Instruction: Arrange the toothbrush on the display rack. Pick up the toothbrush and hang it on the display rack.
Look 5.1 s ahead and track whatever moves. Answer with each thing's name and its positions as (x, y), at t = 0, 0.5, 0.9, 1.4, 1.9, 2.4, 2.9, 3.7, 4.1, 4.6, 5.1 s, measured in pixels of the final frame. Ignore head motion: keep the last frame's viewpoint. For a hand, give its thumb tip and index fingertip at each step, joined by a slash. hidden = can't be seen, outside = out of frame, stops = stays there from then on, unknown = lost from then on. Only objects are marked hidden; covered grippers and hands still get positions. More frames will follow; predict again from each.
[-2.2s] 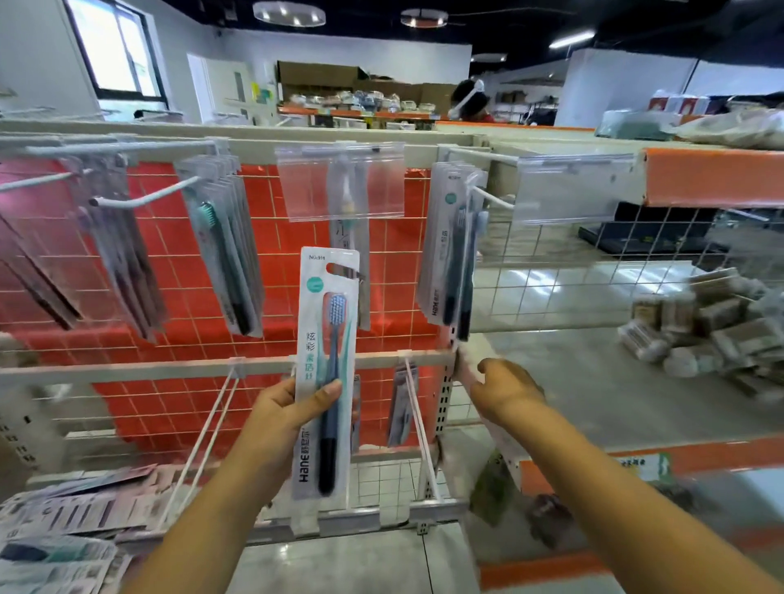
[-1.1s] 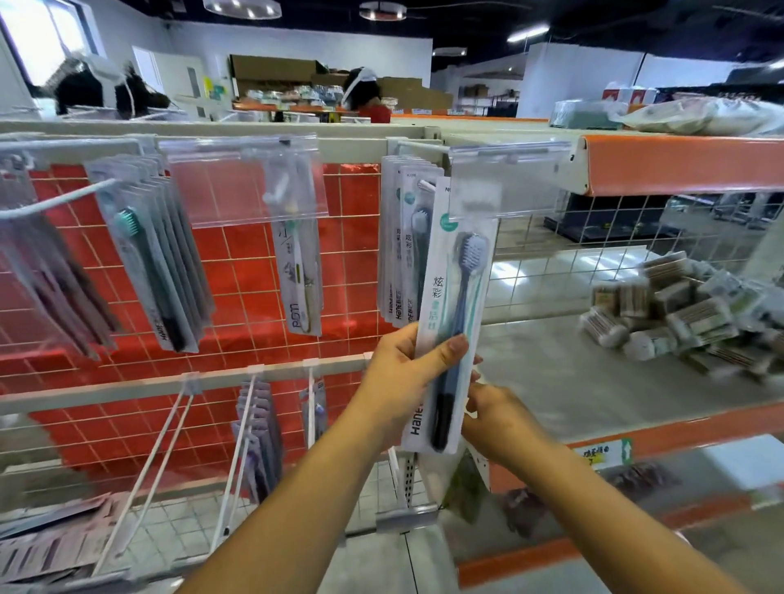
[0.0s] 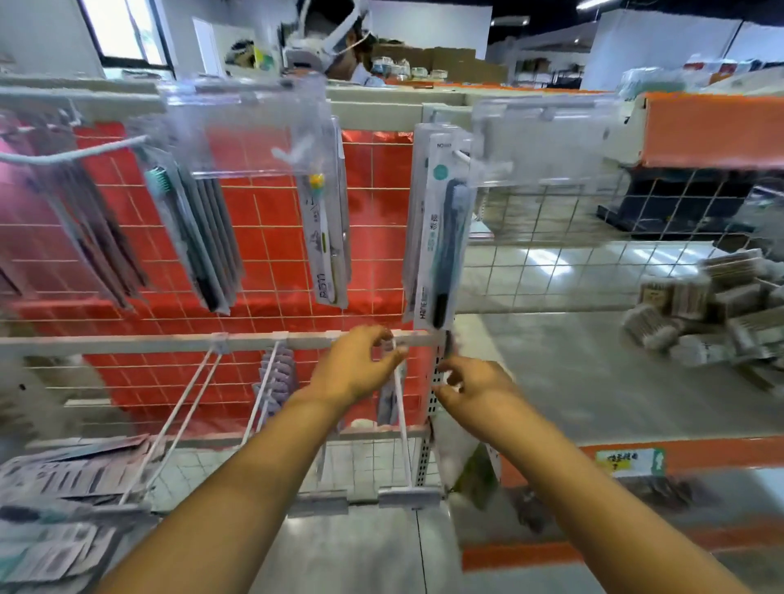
left hand: (409, 348)/(393, 337) (246, 416)/(233, 405) outside outside outside outside outside outside outside outside outside
right hand: (429, 375)/(427, 364) (279, 432)/(281, 419) outside/(2, 526) outside outside outside outside outside outside outside (14, 563)/(12, 526)

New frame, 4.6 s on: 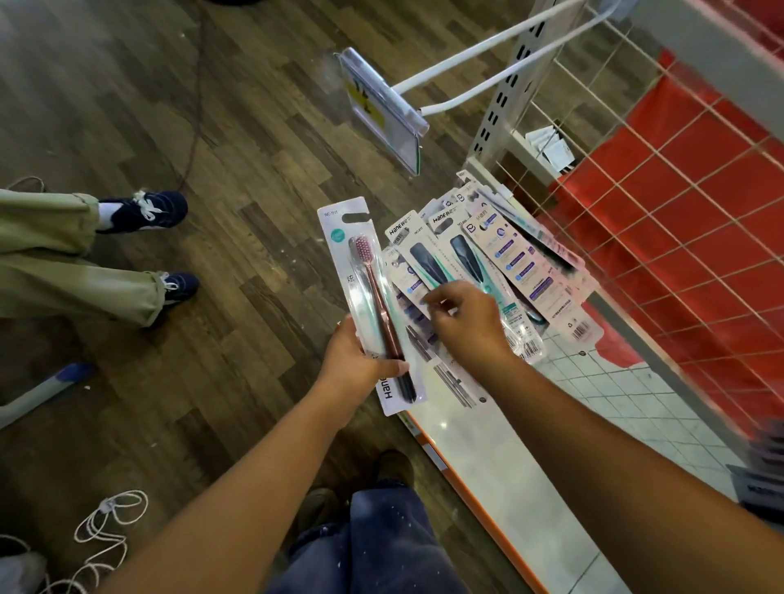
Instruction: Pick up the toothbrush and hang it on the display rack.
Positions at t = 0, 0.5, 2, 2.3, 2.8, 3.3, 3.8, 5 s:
pink Hane toothbrush pack: (371, 306) (357, 318) (345, 397) (318, 458) hidden hidden hidden hidden
blue Hane toothbrush pack: (434, 274) (440, 282) (539, 475) hidden hidden hidden hidden hidden
left hand: (409, 366)/(386, 317) (393, 377)/(370, 331) (368, 469)/(367, 393) (347, 518)/(355, 440) (430, 554)/(464, 349) unknown
right hand: (429, 306)/(421, 294) (452, 314)/(463, 271) (480, 417)/(489, 347) (519, 559)/(518, 412) unknown

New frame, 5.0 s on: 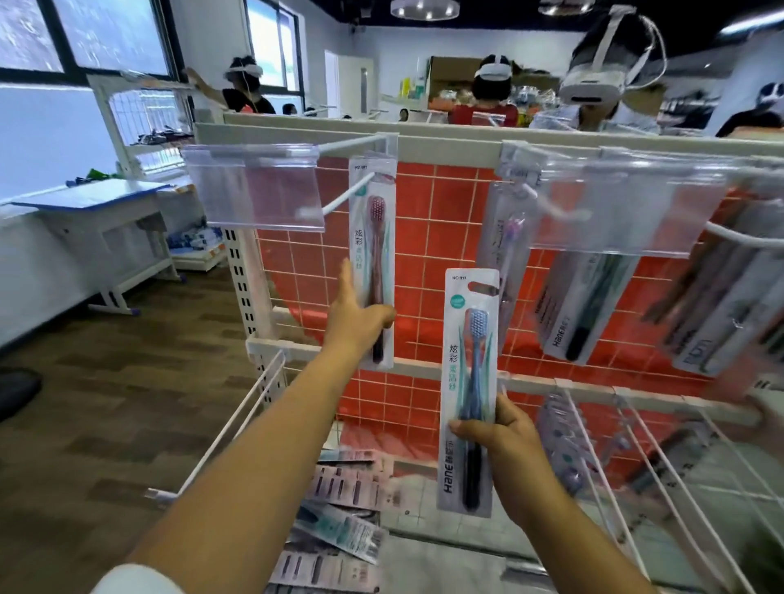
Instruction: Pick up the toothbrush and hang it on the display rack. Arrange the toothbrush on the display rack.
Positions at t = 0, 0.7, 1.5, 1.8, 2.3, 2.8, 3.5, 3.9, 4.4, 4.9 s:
blue Hane toothbrush pack: (469, 392) (483, 450) (556, 474) (635, 485) outside outside outside outside outside outside
left hand: (391, 310)/(349, 255) (384, 436)/(386, 396) (464, 484)/(472, 445) (537, 496)/(533, 464) (693, 515)/(675, 478) outside/(750, 505) outside/(778, 491) outside/(760, 495) (783, 575)/(749, 531) (716, 575)/(687, 533)
right hand: (446, 426)/(447, 393) (460, 493)/(463, 458) (536, 521)/(538, 483) (631, 538)/(629, 493) outside outside outside outside outside (781, 525)/(760, 501)

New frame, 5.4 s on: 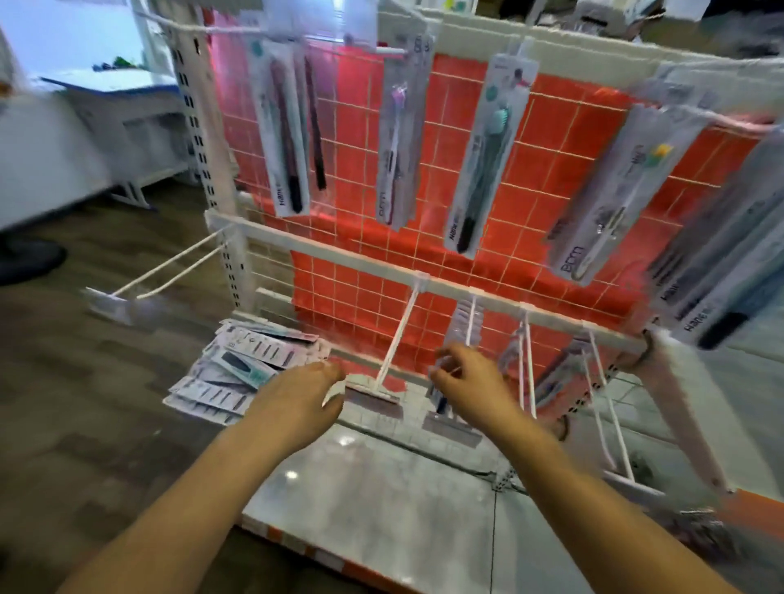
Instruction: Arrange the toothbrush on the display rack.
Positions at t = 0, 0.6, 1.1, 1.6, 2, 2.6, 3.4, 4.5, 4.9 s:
blue Hane toothbrush pack: (249, 370) (249, 370) (249, 370) (249, 370) (256, 379) (252, 376) (215, 346) (114, 276) (140, 253)
white and red BDM toothbrush pack: (272, 350) (272, 350) (272, 350) (272, 350) (273, 352) (262, 349) (241, 337) (210, 272) (211, 251)
left hand: (347, 383)/(352, 357) (180, 398)/(191, 385) (189, 386)/(196, 381) (246, 376)/(234, 374) (255, 377)/(248, 377) (251, 374)/(249, 370) (229, 355)/(229, 342) (116, 206)/(178, 248) (164, 241)/(171, 230)
right hand: (432, 363)/(431, 348) (240, 359)/(238, 351) (250, 380)/(244, 378) (268, 371)/(273, 346) (270, 369)/(279, 345) (258, 363)/(266, 339) (237, 355)/(250, 324) (185, 262)/(188, 258) (179, 232)/(187, 237)

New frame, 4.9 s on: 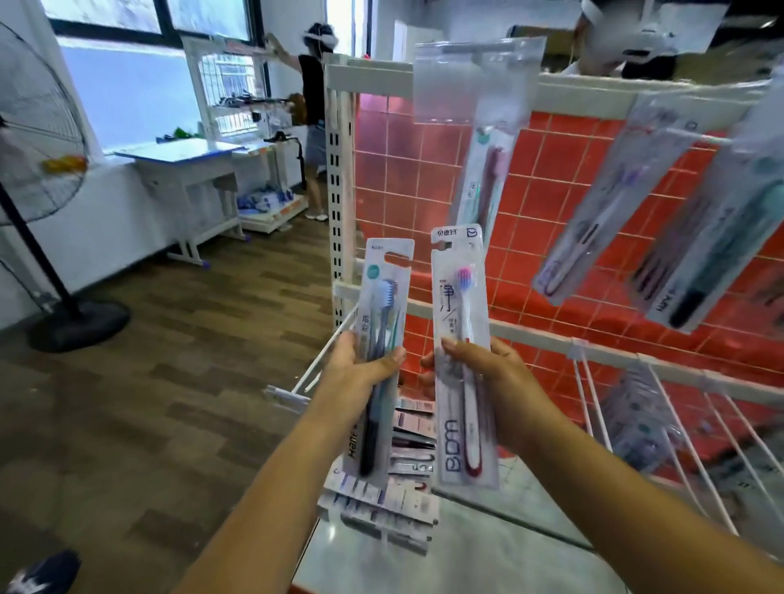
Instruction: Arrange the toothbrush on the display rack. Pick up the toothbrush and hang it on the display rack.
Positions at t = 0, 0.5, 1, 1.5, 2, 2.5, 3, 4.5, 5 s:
blue Hane toothbrush pack: (377, 361) (408, 347) (456, 354) (571, 350) (672, 380) (767, 399) outside outside outside
white and red BDM toothbrush pack: (464, 358) (516, 353) (577, 369) (693, 384) outside outside outside outside outside
left hand: (407, 348)/(395, 330) (431, 341)/(425, 318) (472, 348)/(473, 325) (601, 358)/(587, 325) (693, 382)/(689, 351) outside outside outside outside
right hand: (438, 341)/(427, 341) (498, 346)/(487, 328) (554, 362)/(544, 344) (673, 379)/(639, 355) (776, 405)/(742, 385) outside outside outside outside

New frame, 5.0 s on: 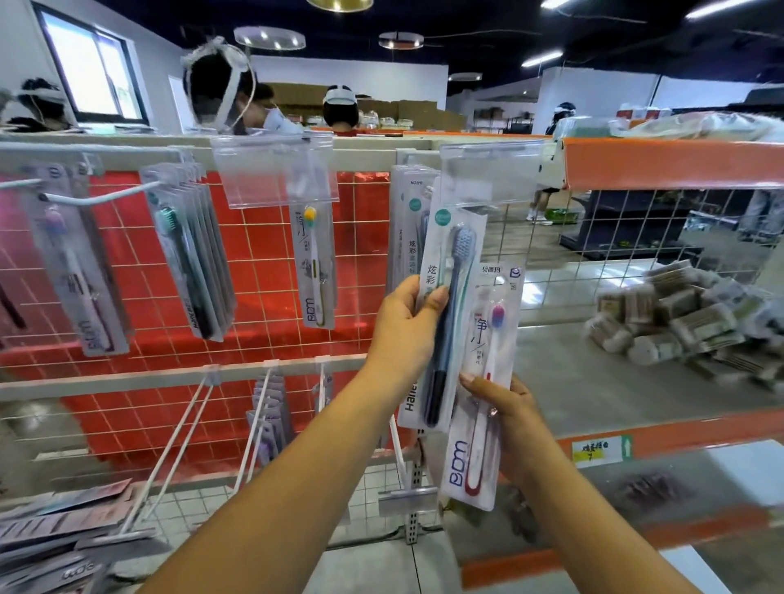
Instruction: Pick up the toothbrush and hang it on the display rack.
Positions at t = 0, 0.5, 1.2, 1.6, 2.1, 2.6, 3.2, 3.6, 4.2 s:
blue Hane toothbrush pack: (441, 306) (427, 279) (425, 267) (425, 267) (425, 267) (425, 267) hidden hidden hidden
white and red BDM toothbrush pack: (483, 386) (491, 396) (472, 409) (416, 414) (311, 409) (192, 399) (72, 307) (84, 300) (104, 274)
left hand: (445, 283)/(455, 285) (425, 258)/(426, 270) (399, 385)/(390, 392) (319, 403)/(314, 387) (191, 431)/(193, 423) (62, 456)/(78, 436) outside outside outside
right hand: (458, 385)/(453, 367) (465, 379)/(466, 373) (444, 403)/(440, 389) (383, 412)/(383, 391) (260, 399)/(262, 390) (69, 416)/(129, 378) outside outside outside/(41, 328)

